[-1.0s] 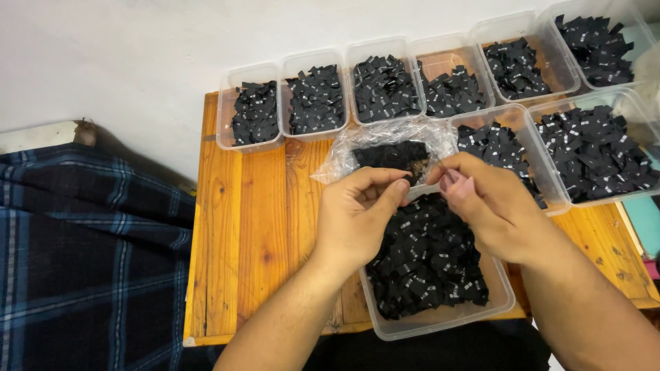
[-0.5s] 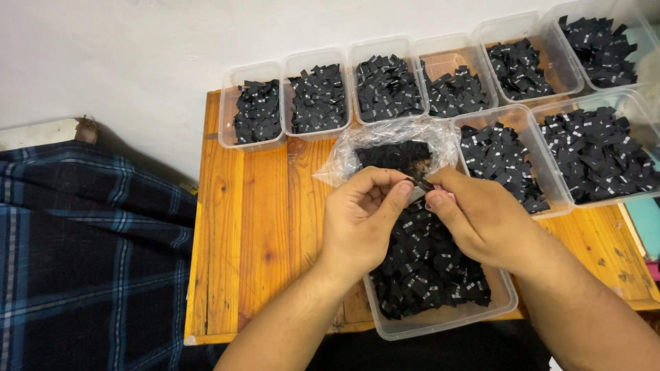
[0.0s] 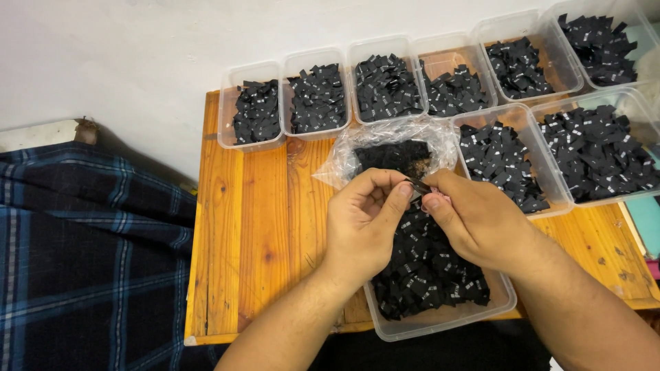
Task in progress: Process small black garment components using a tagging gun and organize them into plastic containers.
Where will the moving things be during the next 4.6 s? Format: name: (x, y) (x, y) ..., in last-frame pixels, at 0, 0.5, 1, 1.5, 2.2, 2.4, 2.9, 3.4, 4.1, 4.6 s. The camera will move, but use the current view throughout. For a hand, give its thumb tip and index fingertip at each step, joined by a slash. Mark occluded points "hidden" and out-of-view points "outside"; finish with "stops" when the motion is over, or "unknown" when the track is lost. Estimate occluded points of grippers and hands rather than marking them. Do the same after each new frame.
pink-handled thread snips: (434, 192) (434, 191) (437, 193) (436, 194) (433, 193) (434, 193) (434, 193) (436, 190) (455, 174) (458, 172)
left hand: (407, 184)/(409, 182) (406, 183)/(409, 183) (410, 187)/(411, 184) (411, 189)/(413, 185) (410, 190)/(413, 188) (410, 190)/(412, 189) (410, 192)/(412, 195) (407, 189)/(410, 184) (365, 166)/(362, 146) (306, 131)/(299, 128)
right hand: (434, 195)/(427, 199) (433, 196)/(428, 201) (437, 196)/(427, 195) (432, 197)/(424, 197) (432, 195)/(428, 198) (433, 195)/(429, 200) (431, 199)/(425, 201) (437, 192)/(432, 196) (440, 181)/(443, 158) (444, 178)/(440, 130)

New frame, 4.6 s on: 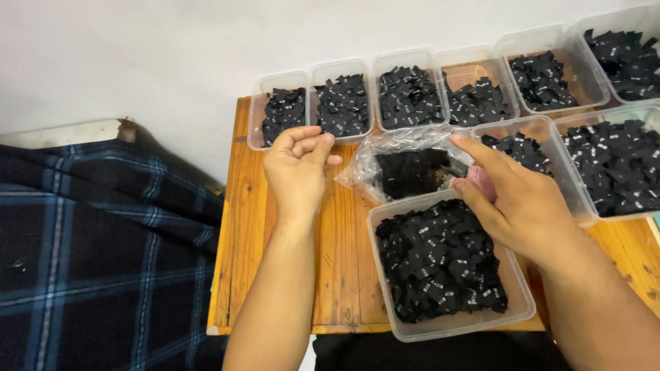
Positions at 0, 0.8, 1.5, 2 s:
pink-handled thread snips: (476, 179) (489, 175) (481, 175) (479, 181)
left hand: (329, 135)/(322, 132) (403, 111)/(398, 89) (204, 359)/outside (430, 267)/(407, 241)
right hand: (462, 184)/(459, 138) (474, 179)/(478, 131) stops

